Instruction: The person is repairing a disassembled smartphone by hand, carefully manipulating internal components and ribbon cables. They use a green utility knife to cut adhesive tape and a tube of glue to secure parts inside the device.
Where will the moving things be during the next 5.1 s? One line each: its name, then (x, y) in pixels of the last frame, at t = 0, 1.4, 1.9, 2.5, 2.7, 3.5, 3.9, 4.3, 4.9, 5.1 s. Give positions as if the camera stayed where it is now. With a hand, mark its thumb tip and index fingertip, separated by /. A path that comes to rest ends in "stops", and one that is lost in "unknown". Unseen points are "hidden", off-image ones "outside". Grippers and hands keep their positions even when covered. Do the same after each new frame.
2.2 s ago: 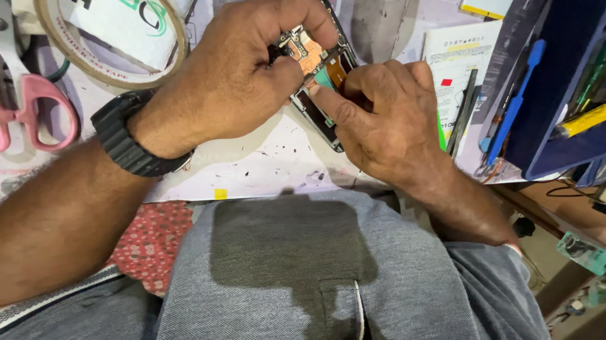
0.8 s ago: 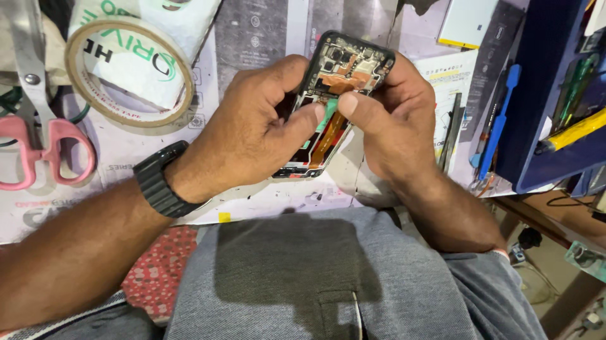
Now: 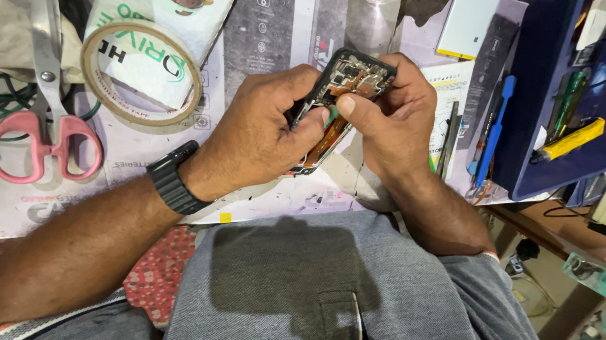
disassembled black smartphone: (333, 111) (329, 115) (334, 116) (333, 116) (333, 117) (333, 117) (332, 121) (329, 125) (332, 113) (333, 111)
left hand: (324, 110)/(311, 107) (322, 116)/(314, 105) (329, 116)/(310, 113) (324, 116)/(304, 111) (324, 117)/(305, 112) (322, 120)/(302, 115) (322, 110)/(301, 120) (319, 113)/(297, 127) (314, 97)/(321, 91) (311, 96)/(321, 93)
right hand: (348, 100)/(358, 83) (344, 100)/(358, 85) (344, 99)/(362, 71) (342, 99)/(362, 71) (343, 98)/(362, 72) (343, 100)/(363, 71) (342, 103)/(361, 76) (339, 111)/(360, 77) (372, 120)/(391, 94) (411, 330)/(413, 333)

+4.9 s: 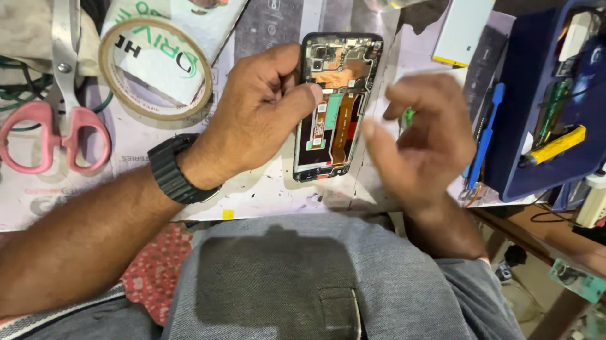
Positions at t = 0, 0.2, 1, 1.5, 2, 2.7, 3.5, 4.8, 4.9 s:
left hand: (318, 90)/(324, 84) (315, 89)/(324, 86) (319, 96)/(335, 79) (323, 97)/(323, 96) (321, 93)/(314, 88) (321, 97)/(308, 91) (319, 97)/(305, 87) (315, 100)/(307, 90) (319, 101)/(311, 89)
right hand: (372, 113)/(392, 86) (409, 315)/(412, 316) (383, 106)/(421, 61) (344, 90)/(365, 45) (336, 91)/(363, 46) (333, 92)/(357, 42) (332, 94)/(354, 41) (332, 97)/(350, 42) (329, 95)/(349, 42)

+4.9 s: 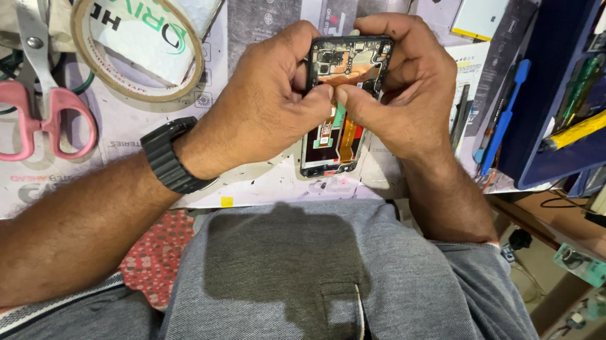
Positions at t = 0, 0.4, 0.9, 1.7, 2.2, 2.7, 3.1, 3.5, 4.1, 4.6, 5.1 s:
left hand: (328, 91)/(320, 77) (330, 90)/(320, 77) (330, 90)/(321, 74) (328, 93)/(321, 76) (327, 92)/(319, 77) (327, 93)/(321, 77) (330, 97)/(321, 83) (323, 95)/(328, 50) (329, 96)/(332, 54) stops
right hand: (340, 84)/(363, 22) (342, 83)/(362, 24) (341, 85)/(360, 30) (336, 83)/(356, 26) (339, 87)/(358, 26) (345, 88)/(360, 24) (346, 93)/(361, 26) (340, 93)/(364, 25) (336, 97)/(359, 22) (339, 102)/(361, 29) (335, 99)/(357, 24)

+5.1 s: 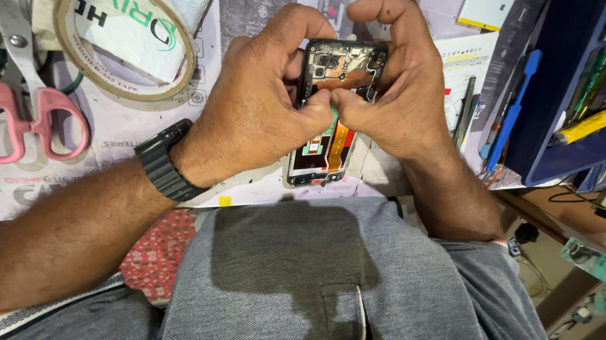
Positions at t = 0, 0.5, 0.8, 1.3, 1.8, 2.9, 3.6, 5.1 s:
disassembled black smartphone: (333, 110) (335, 96) (337, 96) (337, 106) (337, 107) (340, 73) (328, 90) (325, 91)
left hand: (327, 92)/(328, 48) (321, 75)/(317, 24) (323, 75)/(314, 31) (324, 86)/(312, 58) (321, 96)/(317, 67) (318, 66)/outside (303, 79)/(327, 14) (306, 87)/(322, 27)
right hand: (332, 95)/(355, 16) (346, 88)/(364, 4) (341, 83)/(355, 12) (333, 92)/(348, 23) (336, 95)/(351, 22) (327, 108)/(333, 83) (323, 120)/(326, 97) (320, 122)/(330, 105)

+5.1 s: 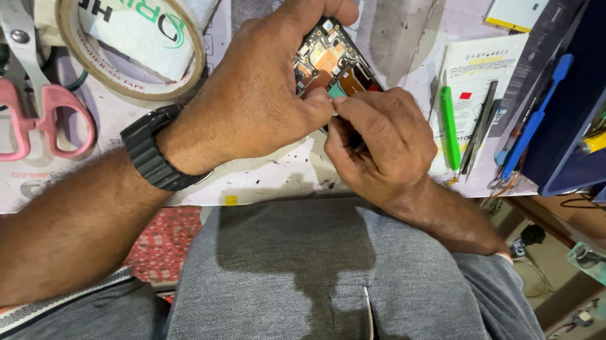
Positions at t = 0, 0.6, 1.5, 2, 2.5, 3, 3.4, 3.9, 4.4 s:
left hand: (322, 85)/(342, 24) (318, 79)/(346, 21) (320, 87)/(348, 33) (314, 87)/(344, 23) (321, 87)/(351, 24) (319, 86)/(351, 28) (319, 87)/(352, 27) (315, 88)/(355, 29) (321, 105)/(357, 30)
right hand: (334, 121)/(346, 105) (337, 113)/(367, 99) (330, 115)/(364, 98) (335, 118)/(359, 98) (340, 123)/(339, 103) (338, 129)/(335, 104) (338, 127)/(339, 103) (335, 128)/(333, 104) (334, 126)/(333, 108)

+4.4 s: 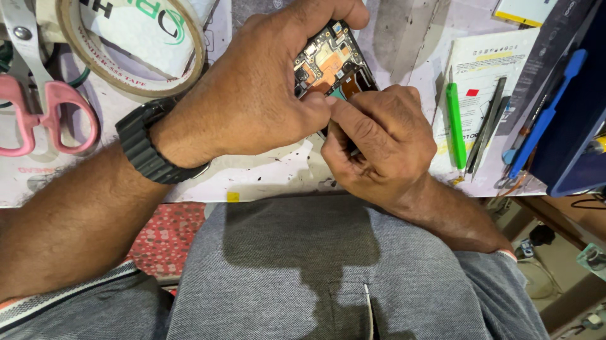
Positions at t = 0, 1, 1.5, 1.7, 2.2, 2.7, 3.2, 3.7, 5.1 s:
disassembled black smartphone: (339, 92) (342, 98) (346, 95) (346, 90) (349, 90) (359, 82) (351, 92) (373, 130) (393, 123)
left hand: (321, 101)/(356, 23) (328, 92)/(336, 24) (327, 83)/(343, 33) (337, 82)/(339, 49) (339, 85)/(335, 55) (341, 72)/(352, 51) (339, 81)/(335, 46) (358, 114)/(363, 82) (379, 102)/(393, 54)
right hand: (334, 123)/(333, 103) (333, 86)/(349, 40) (345, 76)/(364, 39) (349, 73)/(369, 33) (345, 75)/(370, 25) (355, 66)/(395, 12) (357, 75)/(382, 31) (386, 116)/(386, 92) (416, 96)/(413, 68)

